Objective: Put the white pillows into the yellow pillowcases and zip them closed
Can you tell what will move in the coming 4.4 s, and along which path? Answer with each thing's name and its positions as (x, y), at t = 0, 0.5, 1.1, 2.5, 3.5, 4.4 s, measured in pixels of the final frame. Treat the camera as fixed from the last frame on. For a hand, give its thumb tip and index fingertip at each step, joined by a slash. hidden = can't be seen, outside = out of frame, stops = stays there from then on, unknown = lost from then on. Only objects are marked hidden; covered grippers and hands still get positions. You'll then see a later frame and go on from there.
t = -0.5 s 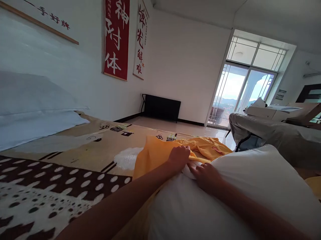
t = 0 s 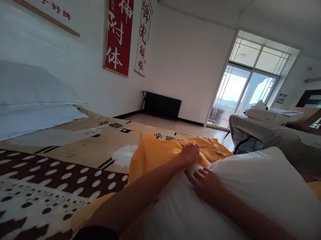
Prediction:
white pillow with dark side strip: (238, 187) (231, 185) (223, 184) (221, 172) (219, 172) (223, 179)
yellow zippered pillowcase: (155, 159) (161, 164) (158, 159) (174, 178) (170, 169) (171, 168)
left hand: (199, 156)/(199, 154) (197, 172)/(202, 165) (167, 163)/(171, 160) (172, 160)/(169, 160) (195, 165)/(192, 173) (195, 175)/(199, 169)

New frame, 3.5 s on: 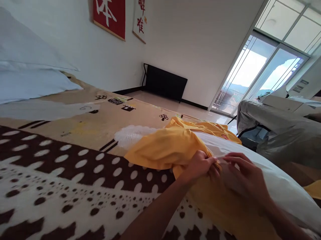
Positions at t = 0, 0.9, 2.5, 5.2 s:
white pillow with dark side strip: (256, 173) (258, 181) (252, 167) (229, 161)
yellow zippered pillowcase: (186, 160) (185, 158) (193, 160) (195, 161)
left hand: (218, 160)/(215, 169) (217, 171)/(222, 163) (154, 139)/(151, 143) unknown
right hand: (226, 166)/(220, 161) (221, 183)/(220, 186) (203, 141)/(206, 146) (150, 143)/(153, 145)

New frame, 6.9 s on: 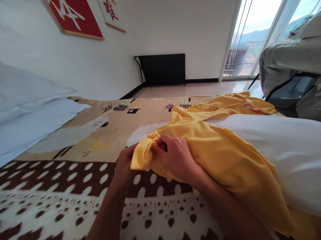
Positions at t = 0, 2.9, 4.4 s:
white pillow with dark side strip: (278, 148) (277, 148) (318, 169)
yellow zippered pillowcase: (213, 155) (214, 156) (195, 166)
right hand: (153, 147)/(156, 151) (153, 152)/(152, 154) (173, 135)/(171, 132)

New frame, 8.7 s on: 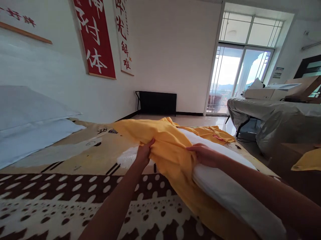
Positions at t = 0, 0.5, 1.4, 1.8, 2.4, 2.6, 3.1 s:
white pillow with dark side strip: (226, 181) (212, 172) (211, 165) (214, 160) (218, 165) (217, 166) (215, 172)
yellow zippered pillowcase: (171, 153) (159, 167) (153, 161) (161, 166) (160, 165) (160, 169) (155, 164)
left hand: (155, 141)/(153, 138) (164, 194)/(164, 202) (180, 198)/(175, 194) (207, 190)/(203, 189) (190, 157)/(186, 162) (187, 143)/(181, 152) (190, 150)/(185, 155)
right hand: (185, 151)/(182, 153) (174, 155)/(177, 153) (202, 185)/(189, 178) (196, 161)/(187, 164) (206, 187)/(196, 187) (204, 196)/(191, 194) (196, 168)/(188, 168)

